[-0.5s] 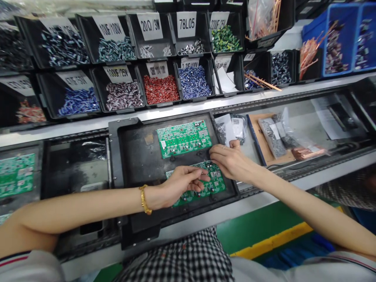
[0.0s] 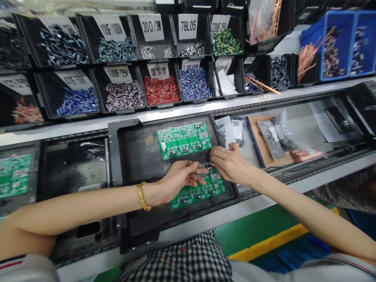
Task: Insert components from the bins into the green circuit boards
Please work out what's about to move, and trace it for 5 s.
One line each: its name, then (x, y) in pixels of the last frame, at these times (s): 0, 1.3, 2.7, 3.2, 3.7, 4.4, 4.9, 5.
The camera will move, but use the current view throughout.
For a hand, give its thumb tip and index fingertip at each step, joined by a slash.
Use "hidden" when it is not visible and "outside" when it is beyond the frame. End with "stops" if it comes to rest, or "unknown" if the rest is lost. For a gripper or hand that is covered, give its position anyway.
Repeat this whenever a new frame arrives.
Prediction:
right hand: (215, 161)/(214, 166) (201, 120)/(203, 125) (214, 118)/(213, 121) (212, 118)/(212, 121) (212, 119)/(212, 121) (206, 134)/(205, 138) (218, 123)/(213, 124) (218, 122)/(213, 124)

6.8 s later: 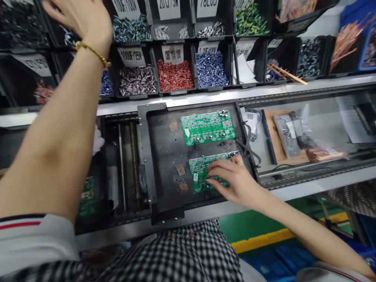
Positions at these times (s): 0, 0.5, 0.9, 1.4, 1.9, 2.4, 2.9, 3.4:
right hand: (212, 177)/(210, 177) (199, 179)/(199, 182) (196, 182)/(199, 184) (259, 160)/(260, 169) (280, 123)/(273, 124) (264, 110)/(262, 112) (263, 110)/(259, 113) (273, 131)/(266, 134)

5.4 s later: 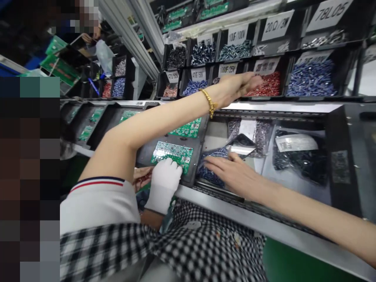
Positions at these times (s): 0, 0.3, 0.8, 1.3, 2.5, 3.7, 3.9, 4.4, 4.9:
handful of small blue capacitors: hidden hidden hidden hidden hidden hidden hidden (203, 84) (188, 70)
left hand: (247, 75)/(257, 77) (225, 86)/(231, 88) (223, 101)/(225, 114) (222, 82)/(226, 89) (272, 115)/(277, 118) (277, 130)/(274, 137) (281, 143)/(278, 153) (205, 87)/(201, 85) (190, 62)/(198, 59)
right hand: (228, 171)/(209, 168) (208, 166)/(194, 164) (217, 123)/(216, 114) (207, 148)/(199, 150) (299, 120)/(294, 125) (290, 126)/(292, 132) (290, 147)/(287, 150) (284, 197)/(275, 200) (278, 194)/(272, 197)

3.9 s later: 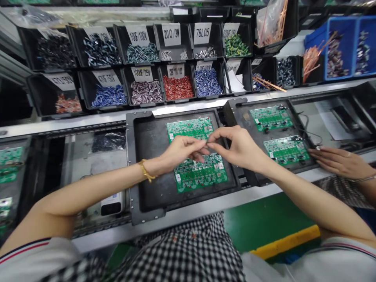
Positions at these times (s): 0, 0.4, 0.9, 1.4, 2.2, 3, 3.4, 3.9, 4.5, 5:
handful of small blue capacitors: hidden (121, 92) (87, 77) (151, 103) (194, 162) (187, 155) (195, 165) (194, 159) (202, 161) (202, 156)
left hand: (206, 142)/(207, 150) (124, 97)/(119, 94) (85, 66)/(98, 62) (148, 85)/(154, 90) (203, 149)/(204, 158) (188, 142)/(194, 152) (198, 152)/(203, 154) (200, 147)/(204, 151) (208, 151)/(211, 154) (206, 148)/(209, 152)
right hand: (211, 144)/(211, 147) (222, 179)/(218, 184) (218, 179)/(216, 182) (230, 167)/(231, 170) (196, 136)/(199, 139) (191, 140)/(193, 141) (204, 134)/(205, 136) (204, 135)/(207, 137) (218, 131)/(216, 134) (217, 132)/(218, 136)

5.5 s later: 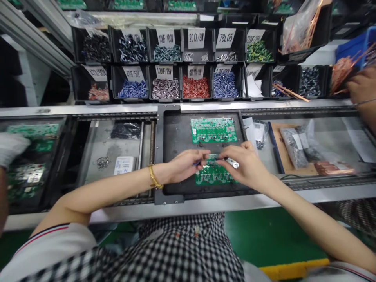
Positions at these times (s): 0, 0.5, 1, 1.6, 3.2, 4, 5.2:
handful of small blue capacitors: (199, 163) (192, 157) (203, 168) (205, 158) hidden hidden hidden
left hand: (206, 153)/(212, 154) (199, 146)/(206, 147) (210, 159)/(212, 166) (212, 150)/(218, 149) unknown
right hand: (216, 162)/(217, 164) (208, 177)/(211, 178) (211, 167)/(212, 165) (224, 175)/(220, 177) (239, 171)/(239, 173) (235, 176)/(235, 177) (234, 155)/(234, 158)

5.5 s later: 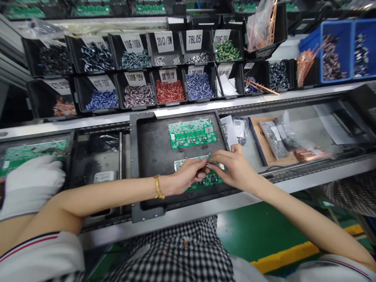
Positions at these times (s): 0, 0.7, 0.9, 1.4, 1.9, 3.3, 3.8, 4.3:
left hand: (208, 160)/(208, 169) (211, 164)/(213, 163) (210, 157)/(209, 165) (143, 88)/(145, 87) (145, 81)/(145, 81) (67, 65)/(66, 67) unknown
right hand: (211, 162)/(211, 162) (220, 154)/(217, 159) (213, 156)/(213, 157) (205, 118)/(205, 121) (202, 120)/(205, 121) (205, 119)/(207, 123) (202, 97)/(205, 102) (205, 83)/(202, 86)

